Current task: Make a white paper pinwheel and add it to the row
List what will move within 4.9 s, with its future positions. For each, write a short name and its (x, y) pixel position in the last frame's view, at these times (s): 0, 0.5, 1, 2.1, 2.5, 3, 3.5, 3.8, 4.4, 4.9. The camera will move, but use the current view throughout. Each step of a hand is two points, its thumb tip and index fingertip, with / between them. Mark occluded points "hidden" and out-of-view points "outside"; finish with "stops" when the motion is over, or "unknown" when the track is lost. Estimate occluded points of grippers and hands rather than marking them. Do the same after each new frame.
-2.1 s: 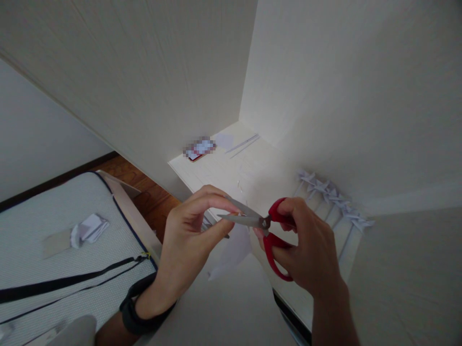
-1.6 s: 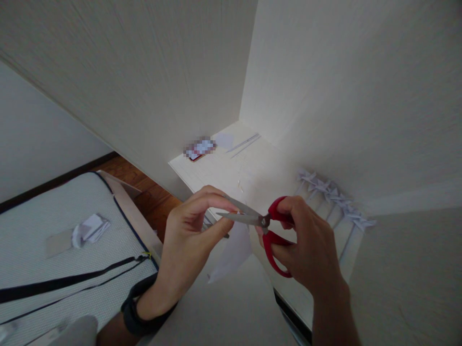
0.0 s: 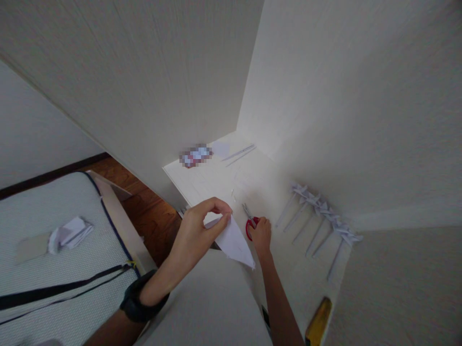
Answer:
red-handled scissors: (251, 220) (251, 230) stops
white paper square with slits: (232, 239) (235, 224) (241, 228) (226, 253) (221, 257) (210, 248) (211, 241) (223, 220) (229, 227) (230, 226)
left hand: (228, 213)/(231, 217) (233, 212)/(233, 214) (238, 217)/(235, 223) (234, 233)/(235, 236) (235, 237)/(236, 238) (224, 226)/(224, 223) (227, 214)/(222, 223) (233, 232)/(233, 218) (229, 226)/(225, 212) (229, 224)/(224, 210)
right hand: (251, 221)/(255, 216) (247, 208)/(243, 209) (236, 226)/(237, 221) (234, 245)/(236, 248) (232, 245)/(235, 248) (221, 240)/(224, 243) (224, 228)/(225, 231) (233, 215)/(231, 218) (269, 196)/(251, 201) (255, 212)/(247, 215)

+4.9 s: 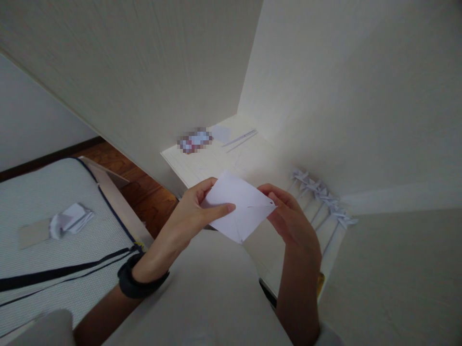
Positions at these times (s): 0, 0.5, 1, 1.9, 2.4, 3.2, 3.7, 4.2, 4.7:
white paper square with slits: (239, 207) (230, 205) (235, 205) (237, 206) (235, 206) (236, 205) (237, 192) (233, 195) (229, 189)
left hand: (238, 204)/(231, 191) (235, 204)/(228, 197) (237, 205)/(233, 201) (240, 205)/(233, 198) (232, 207)/(228, 198) (238, 209)/(232, 194) (236, 195)/(226, 184) (236, 195)/(228, 181) (233, 188)/(223, 181)
right hand: (266, 192)/(255, 196) (246, 220)/(239, 198) (241, 212)/(238, 195) (239, 195)/(241, 197) (235, 202)/(235, 193) (238, 205)/(239, 193) (238, 191)/(246, 185) (232, 198)/(236, 179) (229, 197)/(232, 181)

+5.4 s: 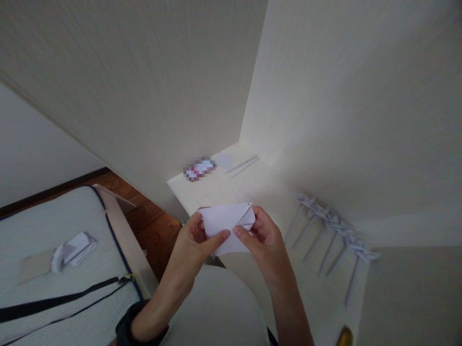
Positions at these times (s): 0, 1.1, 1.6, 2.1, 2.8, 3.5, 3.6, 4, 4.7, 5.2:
white paper square with slits: (230, 227) (228, 231) (223, 236) (219, 232) (222, 233) (220, 230) (220, 230) stops
left hand: (232, 227)/(220, 219) (231, 236)/(220, 219) (225, 238)/(216, 214) (219, 233)/(212, 213) (219, 234)/(209, 218) (223, 236)/(206, 222) (221, 237)/(206, 222) (223, 239)/(209, 223) (223, 243)/(205, 227) (223, 242)/(208, 228)
right hand: (233, 227)/(236, 216) (233, 231)/(238, 222) (254, 226)/(242, 219) (219, 272)/(224, 241) (210, 261)/(228, 235) (214, 260)/(230, 228) (213, 254)/(229, 227) (221, 242)/(229, 230) (220, 246)/(227, 233) (220, 245)/(226, 227)

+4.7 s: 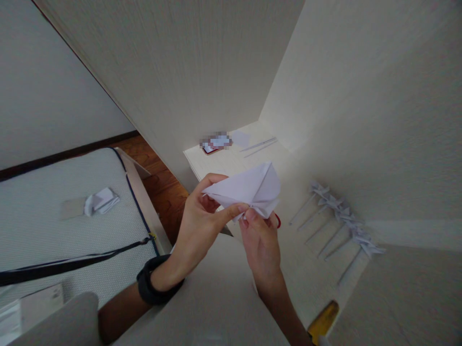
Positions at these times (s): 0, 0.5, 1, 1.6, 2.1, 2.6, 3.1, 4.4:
left hand: (249, 204)/(231, 189) (248, 204)/(234, 190) (246, 201)/(231, 184) (249, 204)/(236, 188) (247, 202)/(235, 177) stops
right hand: (243, 208)/(250, 199) (244, 208)/(249, 193) (249, 206)/(254, 197) (252, 204)/(256, 203) (251, 205)/(257, 206) (249, 205)/(254, 208) (250, 202)/(252, 201) (255, 206)/(258, 209)

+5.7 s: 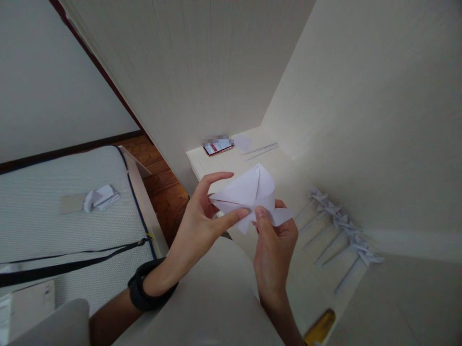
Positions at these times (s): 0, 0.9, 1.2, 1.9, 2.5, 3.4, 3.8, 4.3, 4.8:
white paper square with slits: (251, 200) (259, 197) (261, 196) (258, 200) (257, 197) (255, 198) (254, 198) (255, 198) (248, 197)
left hand: (250, 209)/(233, 178) (231, 197)/(237, 182) (250, 223)/(241, 186) (266, 241)/(254, 192) (269, 222)/(260, 202) (256, 206)/(243, 191) (256, 205)/(243, 183) (258, 207)/(240, 181) (250, 202)/(234, 187)
right hand: (256, 206)/(258, 213) (267, 201)/(268, 209) (264, 201)/(267, 209) (259, 206)/(261, 214) (256, 211)/(261, 212) (254, 206)/(256, 213) (256, 207)/(256, 213) (259, 207)/(260, 211) (265, 206)/(280, 196)

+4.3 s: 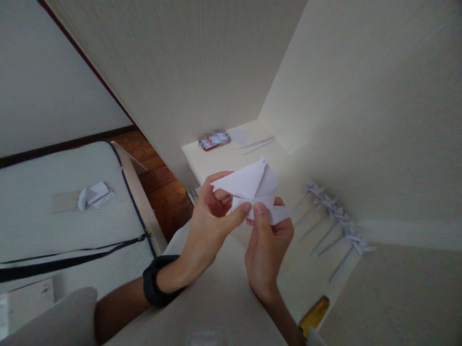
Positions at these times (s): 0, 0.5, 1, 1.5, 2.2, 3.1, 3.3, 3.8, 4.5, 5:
white paper square with slits: (252, 194) (245, 192) (245, 193) (246, 201) (261, 177) hidden hidden hidden hidden hidden
left hand: (255, 203)/(236, 177) (247, 198)/(230, 182) (247, 203)/(230, 182) (246, 208)/(236, 185) (264, 187)/(259, 169) unknown
right hand: (255, 203)/(257, 206) (262, 201)/(277, 191) (258, 189)/(260, 184) (257, 200)/(248, 200) (262, 178)/(270, 171) unknown

